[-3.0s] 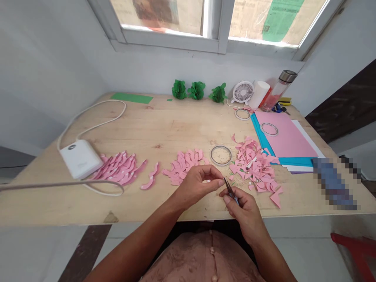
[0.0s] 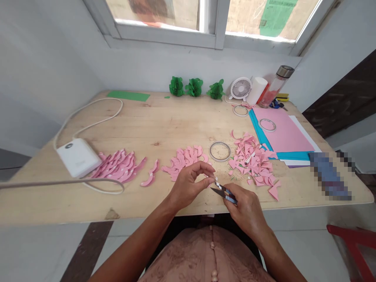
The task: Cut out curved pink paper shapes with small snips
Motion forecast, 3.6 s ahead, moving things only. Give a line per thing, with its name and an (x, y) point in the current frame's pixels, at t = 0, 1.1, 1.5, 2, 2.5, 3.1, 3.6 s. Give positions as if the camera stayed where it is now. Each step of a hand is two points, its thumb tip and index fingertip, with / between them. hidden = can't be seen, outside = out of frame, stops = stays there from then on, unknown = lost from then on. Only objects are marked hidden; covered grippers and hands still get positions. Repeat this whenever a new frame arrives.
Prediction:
small blue-handled snips: (226, 194) (237, 184) (233, 170) (231, 165) stops
left hand: (215, 180)/(214, 174) (214, 177)/(209, 170) (214, 180)/(210, 174) (211, 178)/(208, 172) (214, 178)/(210, 173) (216, 181)/(214, 180) (216, 184)/(215, 187)
right hand: (227, 196)/(222, 194) (234, 187)/(233, 179) (231, 173)/(233, 166) (230, 167)/(234, 160) (231, 174)/(227, 170) (220, 182)/(216, 182) (221, 184)/(219, 186)

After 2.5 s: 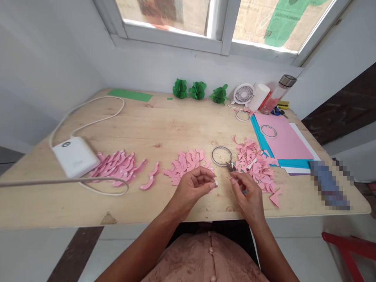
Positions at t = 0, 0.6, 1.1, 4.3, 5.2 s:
small piece of white tape: (216, 183) (220, 187) (221, 189) (195, 188) (196, 189)
left hand: (219, 185)/(214, 179) (220, 188)/(219, 186) (220, 190)/(219, 194) (197, 190)/(195, 186) (197, 192)/(195, 186)
right hand: (234, 181)/(230, 176) (224, 189)/(219, 189) (225, 191)/(223, 193) unknown

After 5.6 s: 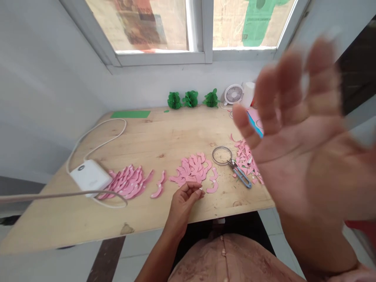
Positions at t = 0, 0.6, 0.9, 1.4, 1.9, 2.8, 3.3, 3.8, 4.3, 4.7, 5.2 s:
left hand: (203, 191)/(200, 187) (206, 188)/(204, 185) (206, 190)/(204, 185) (206, 190)/(203, 185) (205, 192)/(204, 184) (203, 195)/(200, 185) (203, 201)/(204, 185) (202, 201)/(206, 189) (199, 201)/(204, 189) stops
right hand: (334, 105)/(275, 89) (223, 192)/(221, 174) (222, 193)/(219, 176) (218, 194)/(217, 177) (217, 191)/(216, 177) (217, 193)/(216, 178) (213, 192)/(213, 179) stops

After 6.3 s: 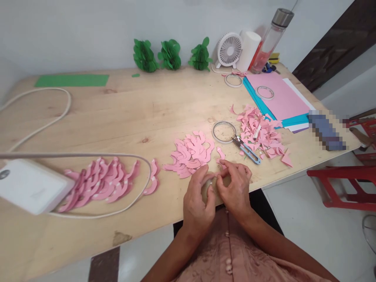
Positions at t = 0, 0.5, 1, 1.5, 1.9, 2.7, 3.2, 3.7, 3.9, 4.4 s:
left hand: (209, 187)/(208, 169) (212, 186)/(212, 167) (210, 188)/(218, 168) (207, 188)/(207, 167) (213, 188)/(219, 169) (217, 180)/(217, 162) (215, 181)/(218, 163) (215, 182)/(218, 164) (215, 182)/(218, 164) (218, 181)/(221, 162)
right hand: (221, 175)/(218, 162) (221, 175)/(219, 162) (226, 177)/(223, 164) (231, 181)/(225, 168) (231, 180)/(228, 168) (237, 178)/(235, 163) (231, 175)/(227, 161) (230, 173)/(227, 159) (227, 174)/(224, 160) (230, 177)/(226, 161)

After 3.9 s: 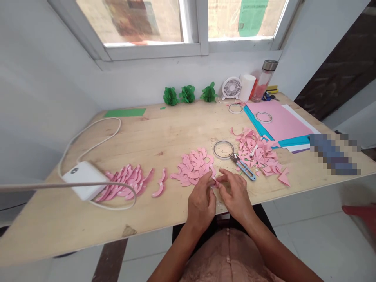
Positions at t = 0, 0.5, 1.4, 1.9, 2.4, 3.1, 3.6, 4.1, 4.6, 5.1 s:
folded curved pink paper cutout: (216, 182) (214, 182) (216, 188) (219, 192) stops
left hand: (210, 192)/(212, 174) (212, 191)/(213, 173) (214, 191)/(211, 174) (214, 196)/(211, 177) (207, 191)/(202, 174) (208, 191)/(204, 173) (210, 190)/(206, 173) (214, 192)/(211, 170) stops
right hand: (221, 185)/(219, 172) (223, 188)/(219, 173) (224, 189)/(223, 171) (221, 182)/(224, 168) (221, 183)/(227, 168) (219, 185)/(225, 169) stops

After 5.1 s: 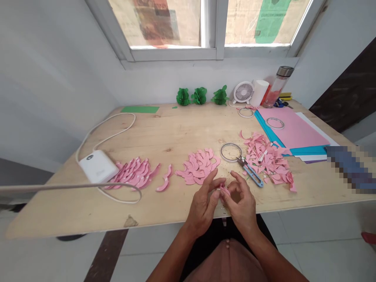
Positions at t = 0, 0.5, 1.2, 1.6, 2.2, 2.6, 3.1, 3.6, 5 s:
left hand: (217, 193)/(217, 171) (214, 193)/(212, 172) (207, 189)/(204, 173) (212, 182)/(203, 169) (215, 187)/(200, 173) (210, 186)/(197, 174) (216, 197)/(206, 180) (219, 195)/(206, 180) (212, 190)/(203, 177)
right hand: (222, 189)/(230, 172) (229, 186)/(233, 173) (230, 187)/(233, 174) (228, 189)/(231, 175) (230, 188)/(234, 175) (230, 188)/(234, 175) (228, 185)/(233, 170) (225, 186)/(229, 172) (224, 188)/(226, 180)

